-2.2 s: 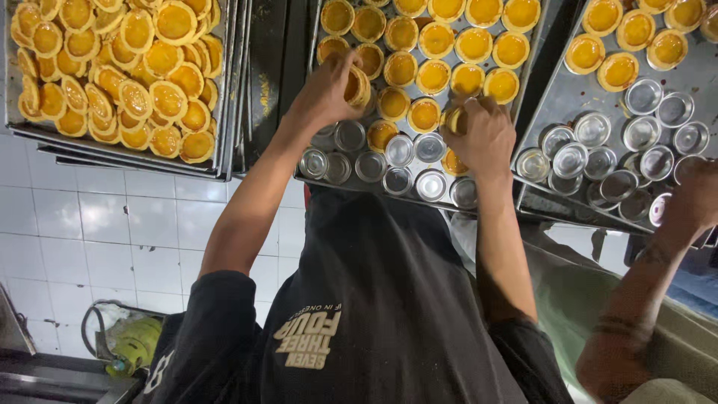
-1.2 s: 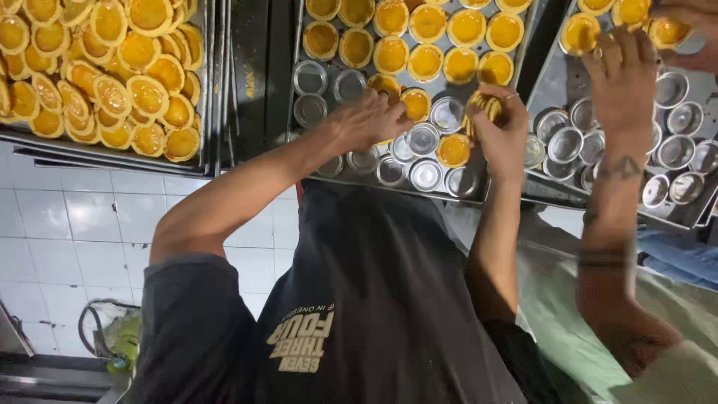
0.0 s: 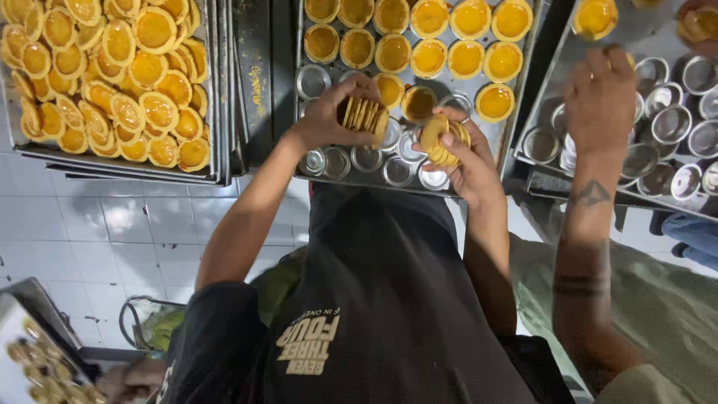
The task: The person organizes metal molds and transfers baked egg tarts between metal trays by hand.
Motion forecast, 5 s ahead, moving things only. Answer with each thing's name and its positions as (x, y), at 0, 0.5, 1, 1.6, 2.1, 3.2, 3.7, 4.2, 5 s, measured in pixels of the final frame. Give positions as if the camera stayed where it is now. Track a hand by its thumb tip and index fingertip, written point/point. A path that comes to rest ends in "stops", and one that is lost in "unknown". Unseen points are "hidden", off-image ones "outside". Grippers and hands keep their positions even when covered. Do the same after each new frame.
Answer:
stack of egg tarts: (365, 117) (300, 148) (102, 110) outside outside outside outside outside outside
stack of egg tarts: (444, 140) (401, 115) (263, 107) (275, 125) (305, 118) (308, 125) (303, 128) (291, 130) (286, 133)
left hand: (376, 139)/(377, 96) (288, 145)/(302, 115) (99, 111)/(84, 73) outside outside outside outside outside outside
right hand: (443, 138)/(436, 111) (393, 121)/(398, 92) (249, 116)/(261, 87) (265, 129)/(278, 109) (293, 123)/(306, 101) (295, 126)/(310, 106) (290, 128)/(302, 112) (276, 129)/(291, 113) (271, 130)/(287, 114)

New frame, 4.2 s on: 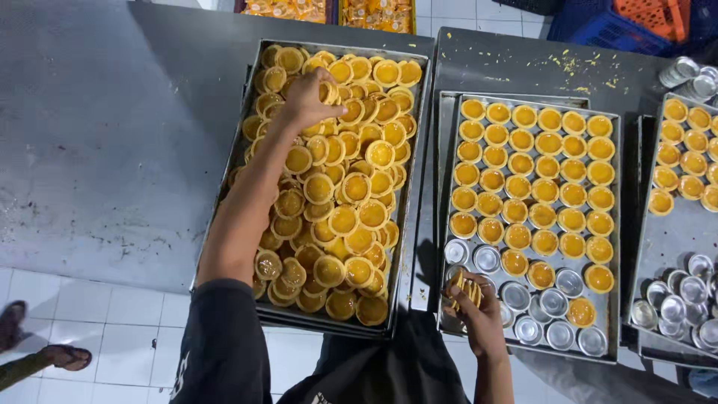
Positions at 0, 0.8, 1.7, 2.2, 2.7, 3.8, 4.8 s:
stack of egg tarts: (328, 92) (307, 78) (285, 78) (292, 90) (289, 91) (335, 67) (268, 77)
left hand: (346, 109)/(332, 85) (331, 87)/(319, 73) (309, 83)/(293, 80) (306, 97)/(302, 83) (299, 105)/(292, 81) (343, 81)/(340, 58) (277, 80)/(261, 64)

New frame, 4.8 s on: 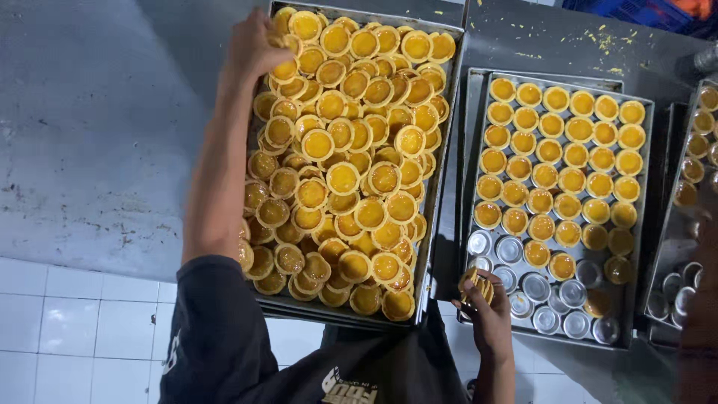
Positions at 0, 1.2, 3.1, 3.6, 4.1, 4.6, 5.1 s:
stack of egg tarts: (282, 47) (419, 45) hidden hidden hidden hidden hidden
stack of egg tarts: (477, 288) (501, 257) (343, 50) (315, 45) (305, 40) (298, 46) (298, 27)
left hand: (292, 51)/(274, 32) (426, 58)/(425, 27) unknown
right hand: (469, 284)/(475, 274) (489, 257)/(492, 244) (342, 79)/(339, 38) (311, 73)/(310, 40) (296, 57)/(299, 28) (299, 67)/(299, 32) (286, 45)/(292, 14)

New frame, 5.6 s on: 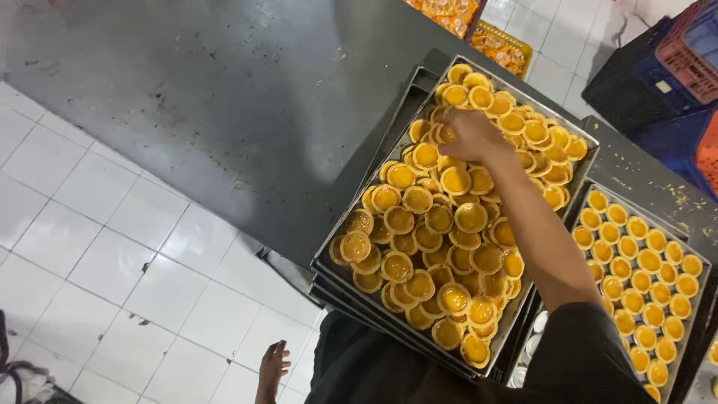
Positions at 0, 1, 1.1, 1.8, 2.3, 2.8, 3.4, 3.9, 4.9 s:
small stack of egg tarts: (559, 301) (559, 301) (559, 301) (559, 301) (559, 301) (566, 310) (575, 320) (574, 310) (570, 306)
small stack of egg tarts: hidden hidden hidden (604, 333) (602, 342) (657, 378) (639, 391) (618, 383) (633, 389)
left hand: (283, 340)/(286, 341) (303, 347)/(306, 349) (304, 342)/(307, 345) (398, 364)/(380, 358) (564, 398)/(529, 373) (584, 326)/(584, 303) (582, 337)/(589, 315) (580, 324)/(592, 301) (571, 321)/(586, 298)
right hand: (443, 149)/(439, 119) (491, 200)/(494, 182) (533, 226)/(527, 215) (586, 340)/(615, 333) (589, 350)/(614, 342) (642, 383)/(667, 371) (627, 396)/(645, 387) (607, 391)/(624, 378) (611, 382)/(634, 372)

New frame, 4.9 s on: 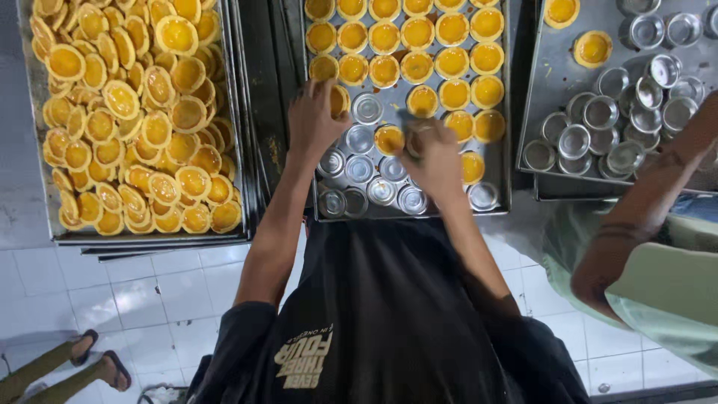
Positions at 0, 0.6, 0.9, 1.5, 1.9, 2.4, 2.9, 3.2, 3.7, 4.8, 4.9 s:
small stack of egg tarts: (338, 101) (355, 161) (347, 162) (358, 168) (357, 168) (356, 170) (354, 176) (348, 177) (328, 190) (316, 182) (323, 183)
small stack of egg tarts: (416, 141) (386, 146) (428, 133) (409, 142) (408, 146) (409, 141) (410, 141) (409, 144) (397, 155) (362, 158) (358, 161)
left hand: (343, 116)/(334, 82) (365, 174)/(368, 141) (360, 173)/(359, 141) (367, 178)/(369, 146) (368, 180)/(364, 148) (370, 179)/(364, 149) (367, 182)/(362, 154) (355, 189)/(360, 161) (335, 208)/(342, 174) (326, 195)/(322, 165) (330, 194)/(328, 166)
right hand: (392, 150)/(406, 123) (381, 165)/(398, 134) (423, 151)/(440, 127) (409, 160)/(419, 134) (402, 163)/(421, 130) (407, 154)/(421, 132) (406, 147)/(413, 130) (402, 148)/(415, 134) (391, 169)/(403, 142) (367, 181)/(373, 140) (361, 180)/(358, 143)

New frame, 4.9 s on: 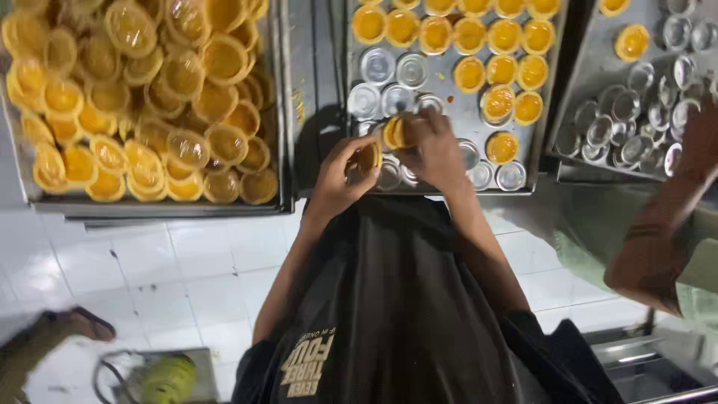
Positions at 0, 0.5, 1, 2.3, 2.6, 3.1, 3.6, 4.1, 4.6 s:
small stack of egg tarts: (369, 156) (384, 152) (391, 143) (399, 46) (396, 57) (403, 58) (391, 34) (374, 46) (378, 42)
small stack of egg tarts: (397, 132) (421, 131) (428, 137) (522, 114) (521, 115) (521, 123) (520, 123) (510, 77) (520, 83)
left hand: (377, 168)/(377, 137) (388, 165)/(388, 138) (392, 145)/(392, 122) (397, 66)/(406, 21) (395, 77)/(404, 36) (403, 81)/(406, 41) (407, 56)/(401, 28) (372, 64)/(379, 34) (377, 61)/(387, 24)
right hand: (396, 153)/(401, 113) (408, 149)/(423, 122) (411, 159)/(433, 125) (514, 126)/(531, 99) (511, 128)/(536, 105) (509, 131)/(531, 98) (502, 126)/(516, 105) (585, 30)/(583, 35) (506, 101)/(529, 69)

